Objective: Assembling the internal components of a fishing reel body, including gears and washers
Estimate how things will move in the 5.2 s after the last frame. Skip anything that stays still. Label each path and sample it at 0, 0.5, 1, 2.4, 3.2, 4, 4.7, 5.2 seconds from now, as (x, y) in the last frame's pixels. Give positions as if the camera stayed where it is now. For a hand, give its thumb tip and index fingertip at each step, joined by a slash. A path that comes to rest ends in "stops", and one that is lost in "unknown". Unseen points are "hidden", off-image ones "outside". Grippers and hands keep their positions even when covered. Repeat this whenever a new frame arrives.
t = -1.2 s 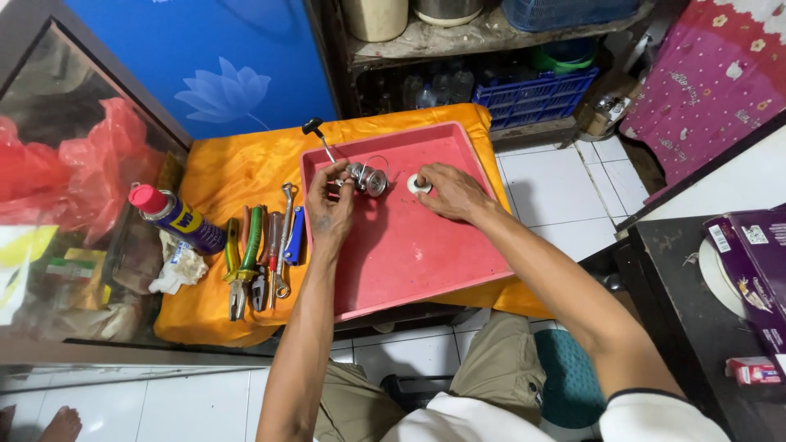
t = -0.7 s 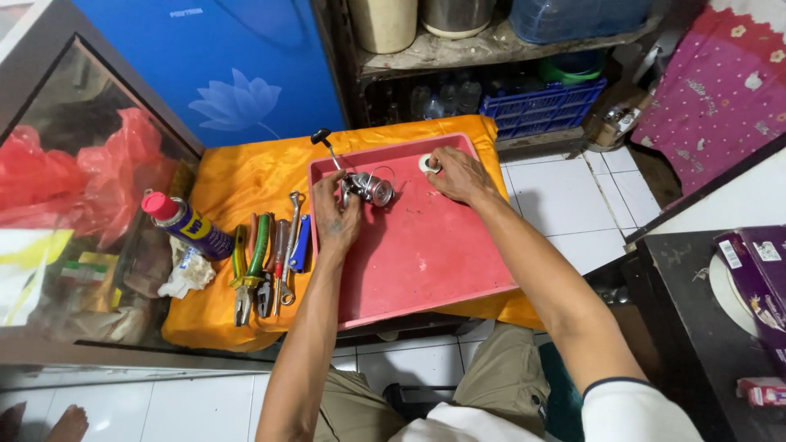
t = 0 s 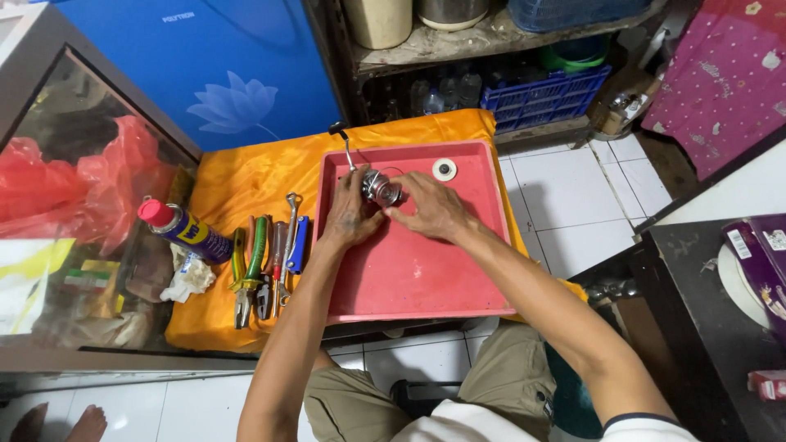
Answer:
left hand: (385, 217)/(368, 165) (389, 213)/(379, 176) (389, 215)/(375, 171) (376, 209)/(376, 169) (380, 217)/(365, 176) (374, 215)/(371, 179) (370, 210)/(372, 176) (376, 207)/(370, 165)
right hand: (392, 212)/(390, 184) (378, 213)/(379, 183) (387, 201)/(374, 181) (392, 199)/(381, 190) (384, 213)/(391, 189) (385, 216)/(393, 193) (383, 223)/(385, 196) (384, 217)/(391, 187)

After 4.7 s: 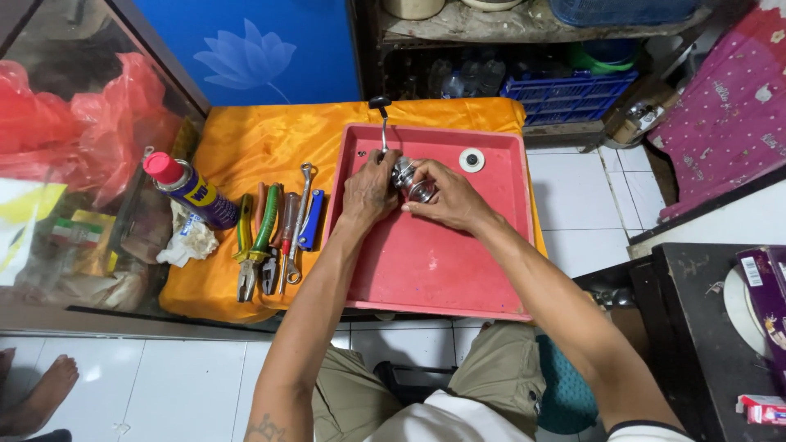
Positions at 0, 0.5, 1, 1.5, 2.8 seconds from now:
silver fishing reel body with crank handle: (397, 171) (394, 167) (397, 174) (387, 170) (379, 157)
silver reel spool: (420, 189) (420, 184) (418, 189) (432, 171) (451, 188)
left hand: (392, 194)/(399, 157) (399, 191)/(400, 145) (401, 195)/(408, 168) (398, 184)/(402, 148) (472, 212)/(462, 168)
right hand: (408, 210)/(415, 182) (410, 203)/(422, 172) (406, 208)/(425, 179) (432, 187)/(440, 166) (445, 179)/(437, 184)

